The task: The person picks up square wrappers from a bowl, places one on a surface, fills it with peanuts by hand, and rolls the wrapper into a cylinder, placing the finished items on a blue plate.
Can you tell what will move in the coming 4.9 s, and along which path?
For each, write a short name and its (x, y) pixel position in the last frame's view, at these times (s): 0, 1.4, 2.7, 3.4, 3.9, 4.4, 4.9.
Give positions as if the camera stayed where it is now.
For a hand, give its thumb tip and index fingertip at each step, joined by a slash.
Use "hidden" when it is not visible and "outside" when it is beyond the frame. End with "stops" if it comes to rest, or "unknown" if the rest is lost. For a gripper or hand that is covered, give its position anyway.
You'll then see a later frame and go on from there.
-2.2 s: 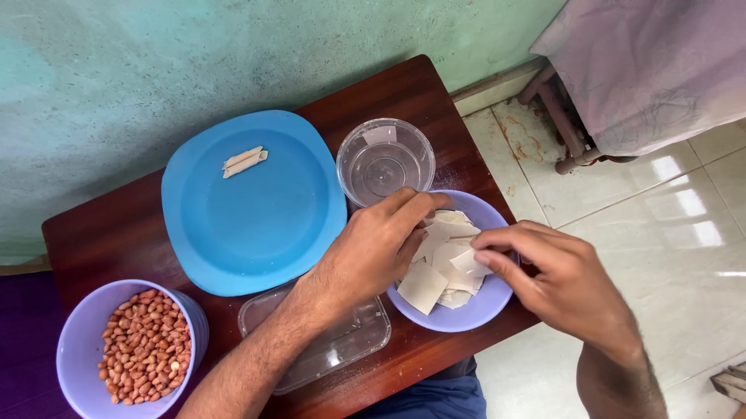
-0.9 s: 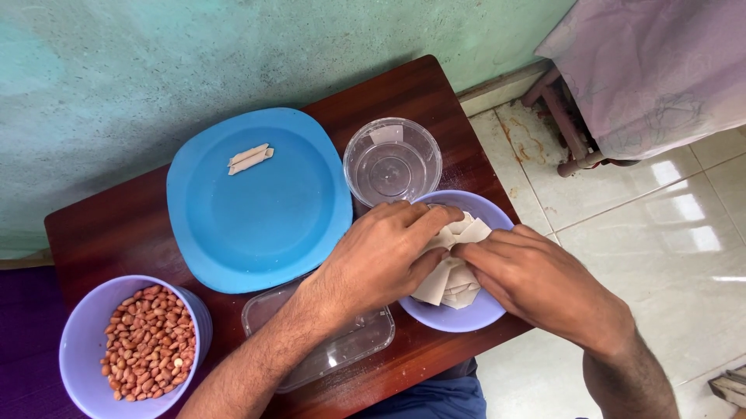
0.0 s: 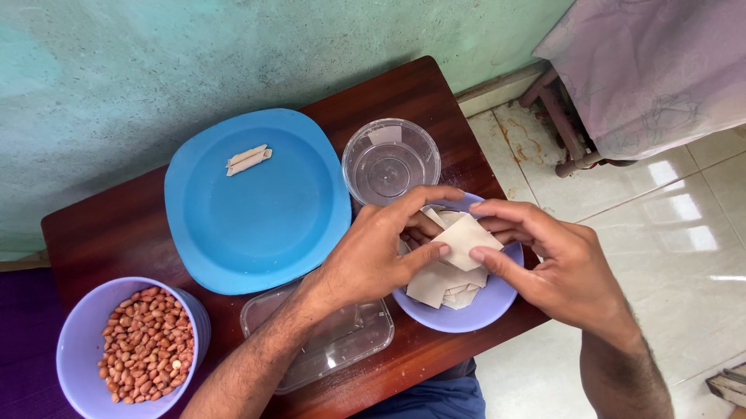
square pale dough wrapper: (467, 241) (439, 222) (465, 212) (429, 226) stops
left hand: (449, 251)/(465, 195) (431, 227)/(438, 175) (453, 264)/(435, 255) (416, 232)/(411, 228) (413, 227)/(419, 194) (411, 224)/(421, 188) (418, 226)/(426, 192)
right hand: (475, 262)/(477, 208) (456, 298)/(435, 267) (479, 236)/(474, 218) (501, 267)/(492, 250) (462, 272)/(438, 261) (468, 269)/(446, 261) (475, 267)/(458, 262)

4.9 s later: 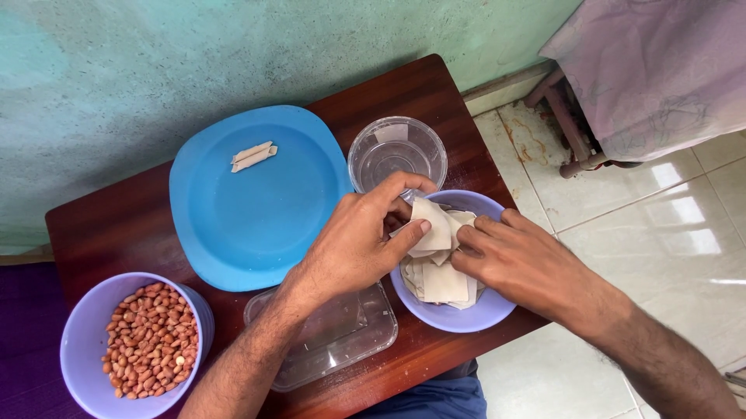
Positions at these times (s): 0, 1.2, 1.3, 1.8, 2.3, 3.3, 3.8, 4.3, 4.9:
square pale dough wrapper: (444, 283) (440, 297) (440, 297) (445, 297) (450, 294) (513, 265) (470, 279) (388, 289) (300, 335)
square pale dough wrapper: (430, 226) (441, 248) (438, 248) (437, 247) (438, 243) hidden hidden hidden hidden
left hand: (424, 225)/(433, 190) (418, 244)/(457, 205) (418, 241)/(456, 206) (414, 237)/(453, 202) (417, 229)/(450, 198) (445, 262)/(473, 210) (456, 277)/(463, 217) (358, 309)/(343, 260) (261, 362)/(240, 329)
right hand: (480, 266)/(462, 262) (457, 302)/(420, 278) (455, 300)/(426, 282) (450, 290)/(435, 280) (455, 284)/(437, 276) (522, 253)/(518, 223) (474, 267)/(460, 231) (387, 302)/(384, 234) (278, 360)/(261, 296)

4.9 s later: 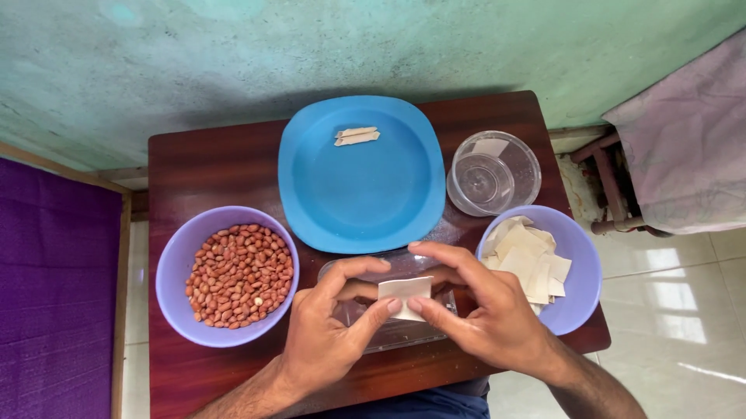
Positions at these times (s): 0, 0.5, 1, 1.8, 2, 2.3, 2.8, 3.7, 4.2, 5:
left hand: (398, 303)/(383, 268) (390, 316)/(373, 268) (377, 311)/(371, 307) (390, 316)/(375, 312) (372, 307)/(371, 320) (366, 333)/(366, 339) (243, 289)/(232, 294) (172, 245)/(188, 232) (181, 247)/(194, 237) (164, 248)/(172, 224)
right hand: (411, 306)/(413, 245) (407, 302)/(403, 255) (413, 291)/(408, 263) (386, 308)/(381, 296) (335, 297)/(331, 287) (303, 289)/(265, 273) (283, 272)/(273, 270) (245, 264)/(229, 258) (271, 254)/(257, 245) (254, 252)/(254, 254)

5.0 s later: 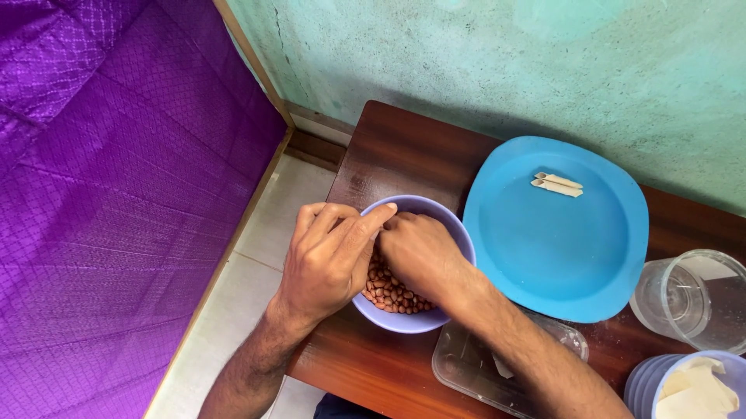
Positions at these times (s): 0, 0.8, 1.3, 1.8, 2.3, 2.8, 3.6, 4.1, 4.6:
left hand: (373, 226)/(393, 209) (376, 232)/(396, 215) (383, 245)/(406, 228) (402, 310)/(419, 240) (387, 247)/(411, 230) (380, 246)/(401, 231) (415, 310)/(413, 244) (391, 271)/(406, 250) (389, 251)/(400, 236)
right hand: (389, 246)/(386, 247) (416, 250)/(416, 248) (430, 266)/(413, 258) (454, 271)/(443, 269) (438, 306)/(418, 253) (419, 284)/(400, 253) (443, 249)/(431, 248) (441, 251)/(441, 260) (442, 263)/(436, 265)

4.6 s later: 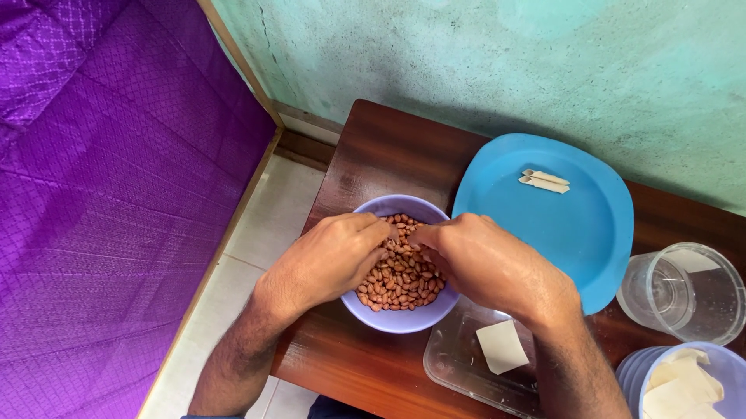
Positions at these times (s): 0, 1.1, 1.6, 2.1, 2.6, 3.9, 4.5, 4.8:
left hand: (380, 249)/(390, 234) (379, 228)/(391, 225) (371, 229)/(391, 223) (380, 267)/(399, 247) (378, 259)/(394, 252) (383, 273)/(422, 240) (366, 251)/(409, 232) (375, 225)/(402, 220)
right hand: (433, 259)/(427, 262) (404, 286)/(399, 260) (400, 274)/(385, 259) (418, 270)/(402, 280) (456, 250)/(424, 253) (441, 287)/(422, 296) (462, 254)/(419, 247) (415, 258)/(405, 253)

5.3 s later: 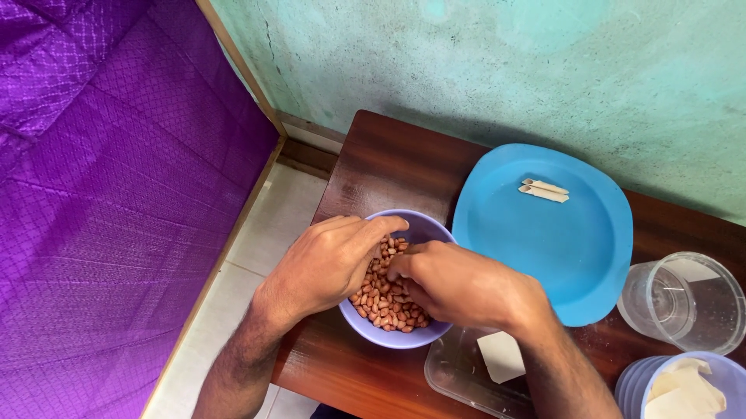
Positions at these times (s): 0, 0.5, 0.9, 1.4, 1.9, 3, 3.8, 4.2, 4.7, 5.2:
left hand: (374, 233)/(401, 224) (374, 232)/(400, 222) (374, 232)/(402, 220) (405, 289)/(418, 226) (383, 259)/(422, 226) (388, 244)/(415, 221) (396, 255)/(419, 242) (392, 247)/(418, 232) (389, 246)/(414, 227) (413, 265)/(431, 252)
right hand: (412, 291)/(404, 287) (441, 278)/(422, 274) (386, 278)/(390, 272) (420, 262)/(419, 255) (445, 266)/(451, 267) (432, 280)/(422, 270) (441, 281)/(426, 275) (415, 296)/(416, 300) (419, 288)/(411, 291) (471, 291)/(473, 289)

